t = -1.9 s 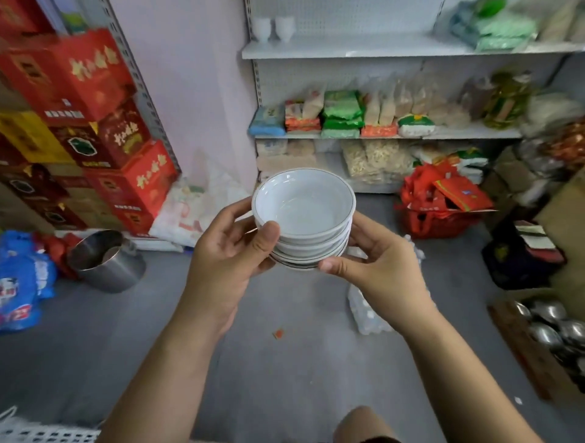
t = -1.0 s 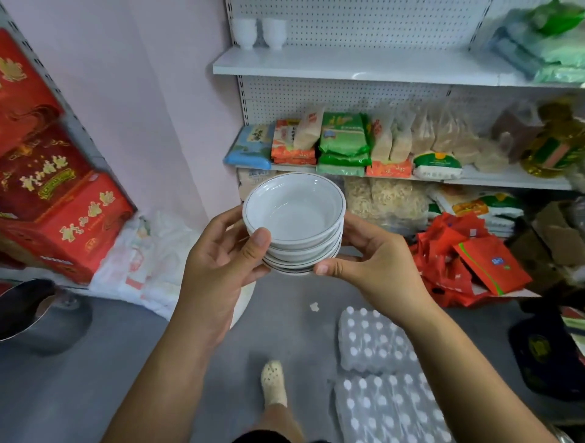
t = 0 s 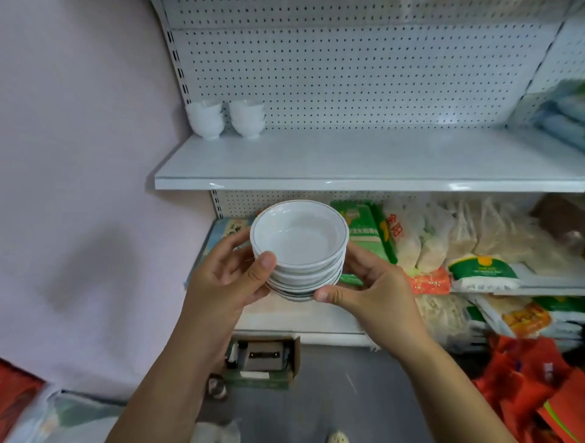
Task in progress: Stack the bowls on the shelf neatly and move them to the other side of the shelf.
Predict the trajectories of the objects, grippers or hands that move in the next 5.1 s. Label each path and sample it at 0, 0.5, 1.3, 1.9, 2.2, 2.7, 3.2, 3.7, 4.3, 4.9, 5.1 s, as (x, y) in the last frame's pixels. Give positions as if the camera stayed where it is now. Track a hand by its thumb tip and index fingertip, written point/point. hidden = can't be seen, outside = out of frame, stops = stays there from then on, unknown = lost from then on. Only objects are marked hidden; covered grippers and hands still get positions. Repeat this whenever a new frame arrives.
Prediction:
stack of small white dishes: (299, 248) (301, 151) (291, 137) (290, 133) (288, 121) (287, 116) (287, 119) (287, 119) (287, 119) hidden hidden
left hand: (269, 262)/(261, 231) (287, 150)/(276, 142) (281, 132)/(276, 128) (264, 144)/(254, 152) (266, 149)/(254, 159) (266, 152)/(254, 158) (266, 149)/(259, 142) (301, 218)/(283, 208) (258, 341)/(220, 325) unknown
right hand: (316, 298)/(328, 237) (318, 182)/(319, 148) (296, 156)/(303, 136) (286, 155)/(304, 115) (282, 140)/(298, 107) (279, 132)/(293, 104) (295, 137)/(308, 123) (330, 198)/(329, 176) (287, 310)/(268, 276) unknown

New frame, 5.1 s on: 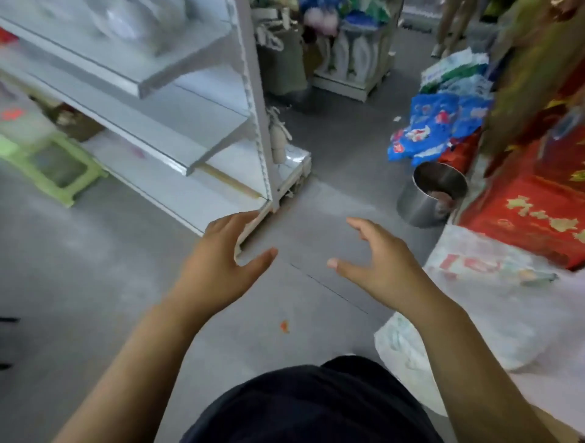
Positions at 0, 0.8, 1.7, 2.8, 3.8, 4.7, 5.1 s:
left hand: (275, 249)/(260, 210) (65, 150)/(31, 140) (13, 46)/(12, 32) outside/(69, 2) outside outside outside
right hand: (331, 259)/(347, 216) (106, 130)/(97, 102) (43, 42)/(55, 24) outside outside outside (99, 17)/outside

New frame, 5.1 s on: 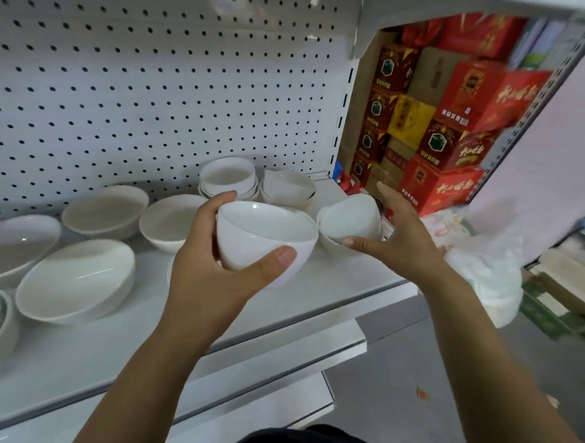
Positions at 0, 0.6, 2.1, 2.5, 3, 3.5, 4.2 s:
white ceramic bowl: (266, 242) (322, 253) outside outside outside outside outside
white ceramic bowl: (352, 219) (356, 215) outside outside outside outside outside
left hand: (284, 258)/(237, 188) (345, 277)/(296, 217) outside outside outside outside (79, 360)/(71, 357)
right hand: (344, 242)/(373, 186) (358, 223)/(366, 190) outside outside outside outside (73, 234)/(88, 218)

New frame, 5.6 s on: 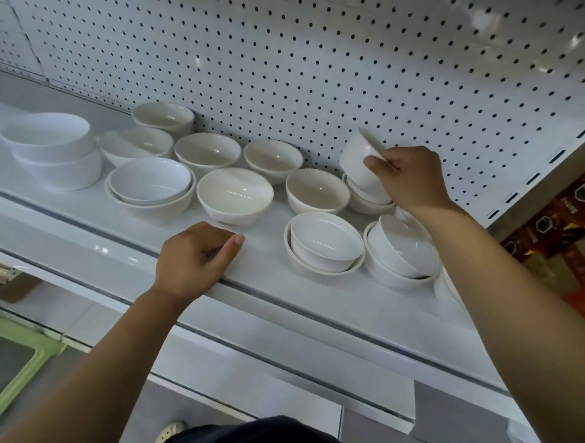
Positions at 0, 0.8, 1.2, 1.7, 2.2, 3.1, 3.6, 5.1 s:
white ceramic bowl: (62, 169) (62, 169) (62, 169) (62, 169) (58, 173) (49, 179) outside hidden
white ceramic bowl: (49, 138) (49, 138) (49, 138) (49, 138) (48, 153) (39, 159) outside hidden
white ceramic bowl: (366, 161) (15, 139) outside outside outside (1, 109) outside hidden
left hand: (237, 234)/(230, 253) (17, 131)/(84, 135) outside outside (8, 133)/(9, 100) outside/(42, 125) outside unknown
right hand: (368, 160)/(401, 175) (119, 151)/(123, 136) (40, 129)/(71, 119) (14, 157)/(66, 137) (34, 176)/(84, 148) (30, 182)/(87, 150) outside/(59, 170) unknown

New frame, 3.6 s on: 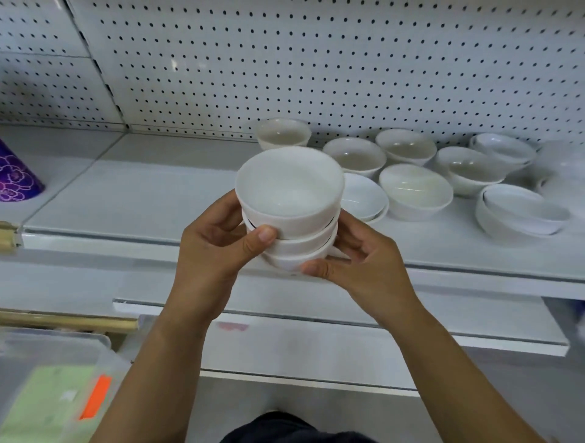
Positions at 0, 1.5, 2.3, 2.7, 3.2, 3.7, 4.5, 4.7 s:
white ceramic bowl: (294, 258) outside outside outside outside outside hidden hidden
white ceramic bowl: (292, 241) hidden hidden hidden outside hidden hidden hidden

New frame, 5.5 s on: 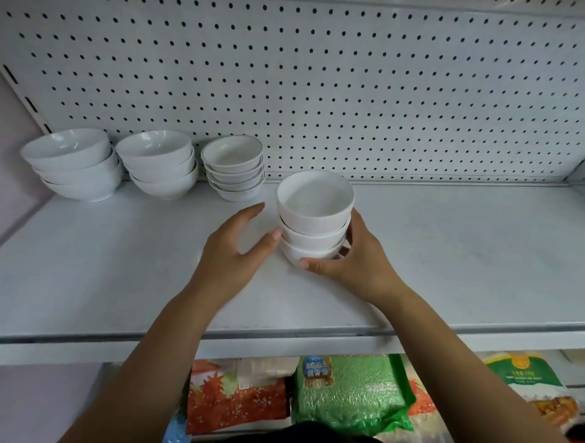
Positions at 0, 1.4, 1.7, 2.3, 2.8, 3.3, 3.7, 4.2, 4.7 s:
white ceramic bowl: (313, 254) (301, 192) (301, 192) (301, 192) hidden hidden hidden hidden hidden
white ceramic bowl: (314, 237) (303, 169) (303, 169) hidden hidden hidden hidden hidden hidden
white ceramic bowl: (315, 201) (302, 145) (302, 145) hidden hidden hidden hidden hidden hidden
left hand: (281, 230)/(267, 206) (260, 252)/(240, 243) (273, 282)/(244, 257) outside unknown
right hand: (301, 264)/(331, 201) (295, 208)/(319, 186) (318, 266)/(325, 208) outside unknown

